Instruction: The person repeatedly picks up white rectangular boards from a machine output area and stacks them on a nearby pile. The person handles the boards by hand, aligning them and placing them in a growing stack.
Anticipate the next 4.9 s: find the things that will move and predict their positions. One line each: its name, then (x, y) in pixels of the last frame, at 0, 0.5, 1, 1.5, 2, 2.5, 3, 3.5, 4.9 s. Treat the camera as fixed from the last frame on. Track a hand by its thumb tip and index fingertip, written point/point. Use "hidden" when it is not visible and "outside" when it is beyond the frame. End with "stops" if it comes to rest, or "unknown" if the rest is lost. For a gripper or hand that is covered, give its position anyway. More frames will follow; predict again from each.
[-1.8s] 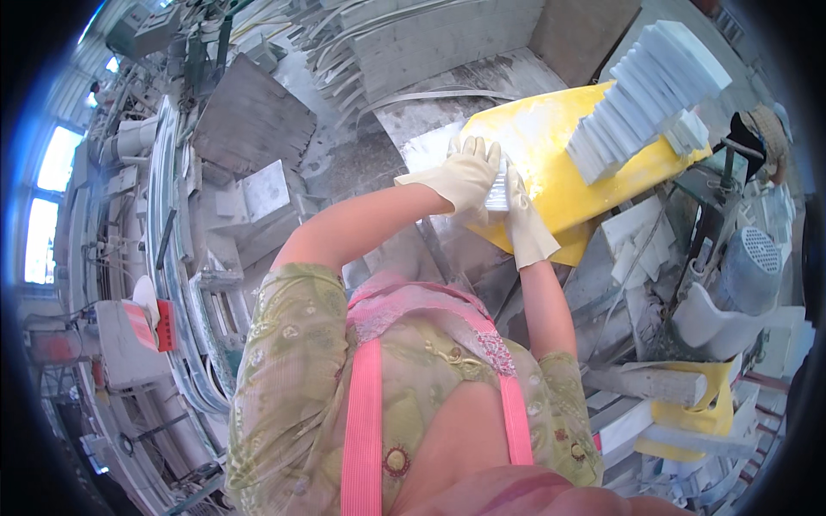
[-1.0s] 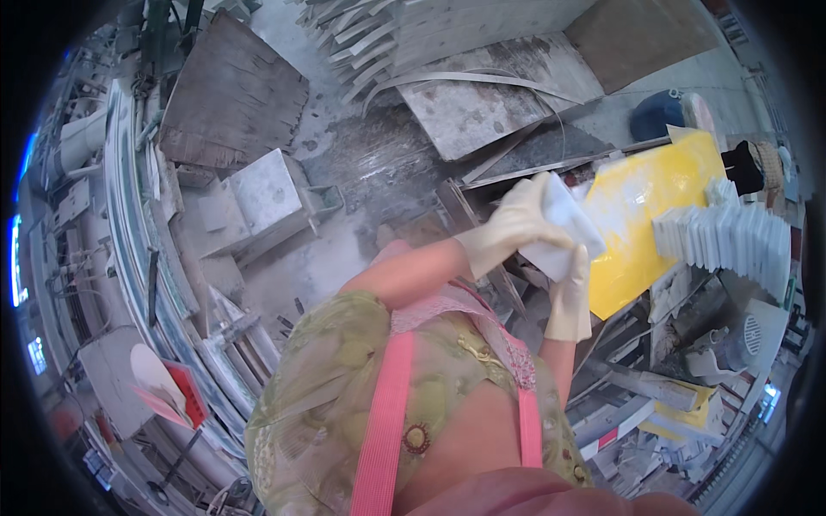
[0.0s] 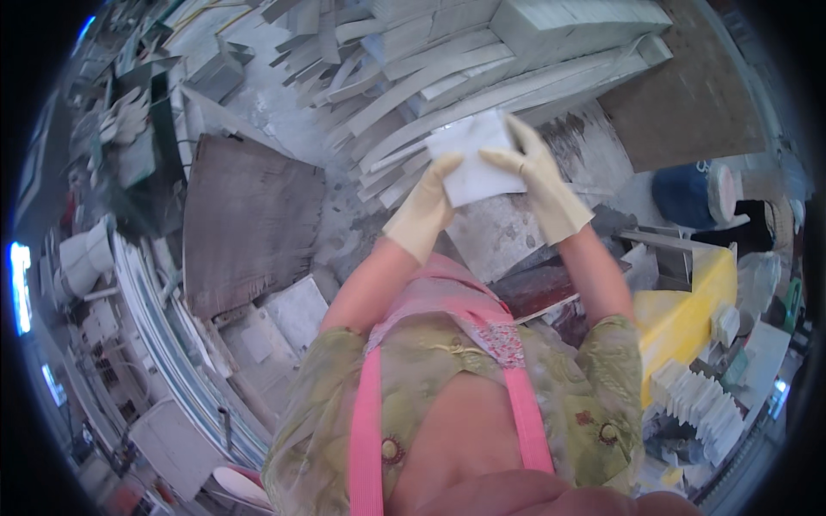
stack of white square tiles: (475, 157) (494, 30) (513, 39) (494, 34) stops
left hand: (458, 154)/(472, 139) (466, 37)/(489, 69) (459, 52)/(486, 82) (473, 43)/(493, 78) (468, 64)/(483, 87) (433, 72)/(447, 89) (424, 70)/(439, 84) (417, 71)/(434, 84) (498, 57)/(498, 17)
right hand: (487, 151)/(493, 117) (486, 41)/(521, 5) (485, 60)/(515, 18) (482, 47)/(514, 7) (504, 28)/(539, 14) (521, 57)/(546, 52) (535, 63)/(559, 54) (568, 74)/(580, 73) (495, 339)/(486, 334)

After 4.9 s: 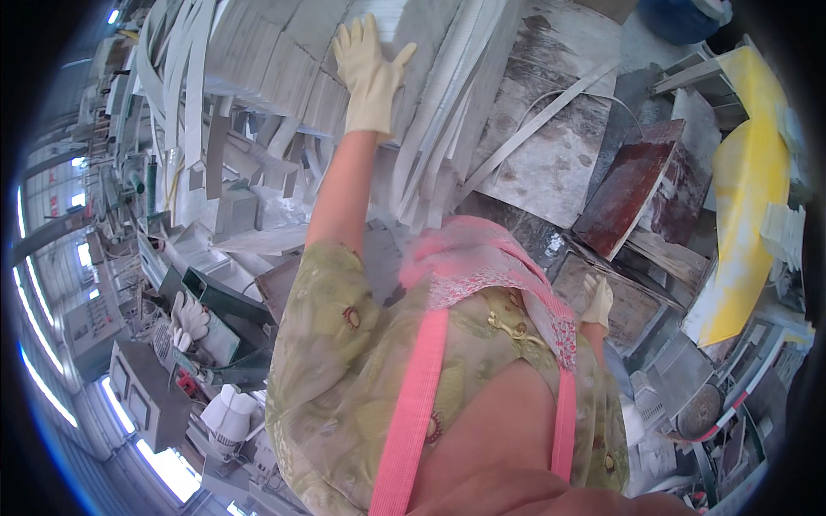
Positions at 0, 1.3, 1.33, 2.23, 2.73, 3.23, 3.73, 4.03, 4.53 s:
small bunch of white tiles: hidden hidden hidden hidden hidden hidden (711, 466) (714, 457) (717, 445)
left hand: (407, 46)/(370, 17) (500, 162)/(483, 165) (490, 150)/(472, 155) (396, 50)/(370, 27) (366, 33)/(356, 19) (646, 330)/(651, 330) (686, 412)/(678, 410) (720, 407)/(714, 404) (739, 382)/(733, 381)
right hand: (604, 276)/(596, 274) (599, 351)/(591, 345) (598, 355)/(589, 349) (611, 355)/(606, 352) (587, 360)/(581, 357) (601, 370)/(604, 364) (646, 405)/(642, 396) (675, 442)/(673, 441) (694, 414)/(713, 421)

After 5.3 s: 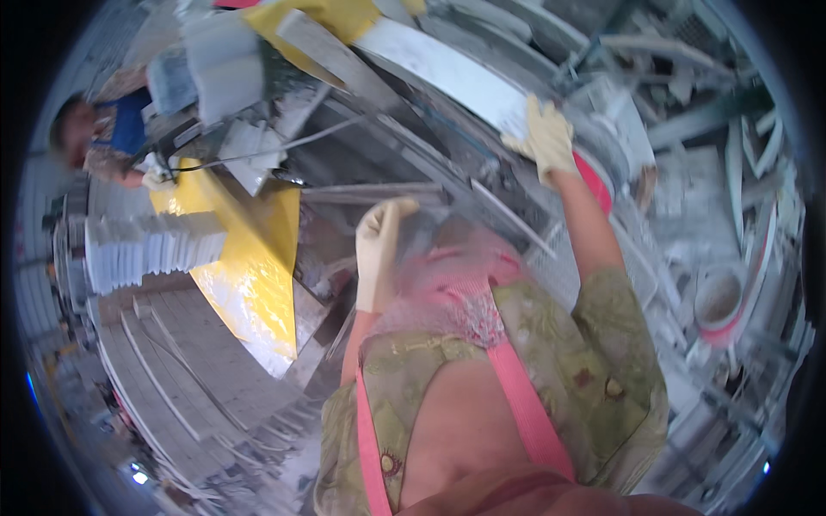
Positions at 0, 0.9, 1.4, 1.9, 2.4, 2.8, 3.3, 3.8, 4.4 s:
small bunch of white tiles: (524, 125) (529, 132) (263, 338) (258, 348) (261, 327) (259, 331) (263, 334) (260, 343) (252, 357)
small bunch of white tiles: hidden hidden hidden (511, 123) (511, 123) (508, 103) (472, 89) (290, 252) (261, 329)
left hand: (398, 205)/(412, 205) (368, 243)/(380, 236) (307, 281)/(316, 254) (266, 338)/(263, 328) (258, 324)/(253, 318) (252, 324)/(250, 321) (254, 315)/(258, 314) (247, 320)/(267, 316) (242, 330)/(274, 329)
right hand: (509, 139)/(533, 94) (545, 138)/(558, 93) (331, 301)/(282, 249) (295, 345)/(260, 312) (536, 149)/(533, 108) (512, 118)/(510, 90) (487, 96)/(467, 77) (299, 214)/(306, 212) (296, 330)/(254, 295)

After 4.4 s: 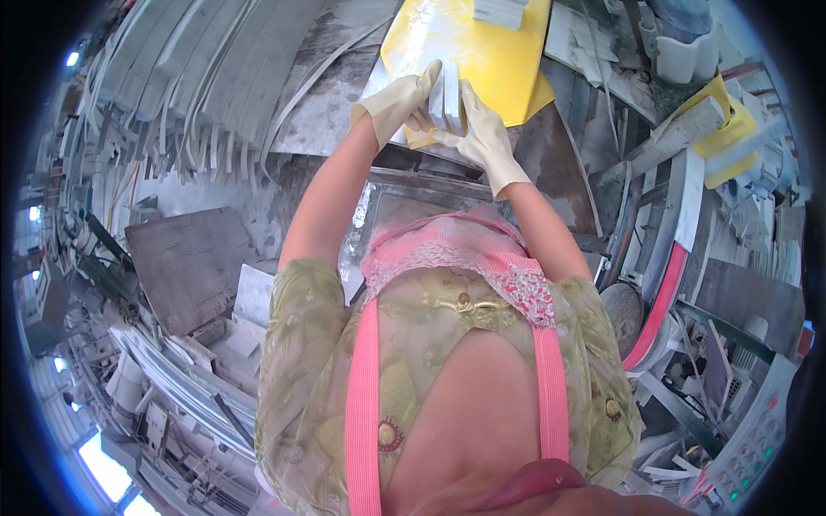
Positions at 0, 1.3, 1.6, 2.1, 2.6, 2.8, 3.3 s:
small bunch of white tiles: (438, 97) (432, 88) (427, 86) (407, 82) (410, 83) (405, 81) (403, 82)
small bunch of white tiles: (453, 97) (449, 96) (439, 95) (418, 82) stops
left hand: (441, 70)/(435, 108) (426, 95)/(455, 88) (443, 87)/(414, 85) (425, 74)/(399, 72) (425, 77)/(396, 73) (420, 75)/(393, 71) (416, 76)/(395, 71)
right hand: (437, 134)/(467, 74) (593, 164)/(588, 155) (634, 214)/(628, 202) (672, 270)/(672, 263) (661, 254)/(682, 246) (667, 268)/(683, 254) (658, 252)/(677, 240)

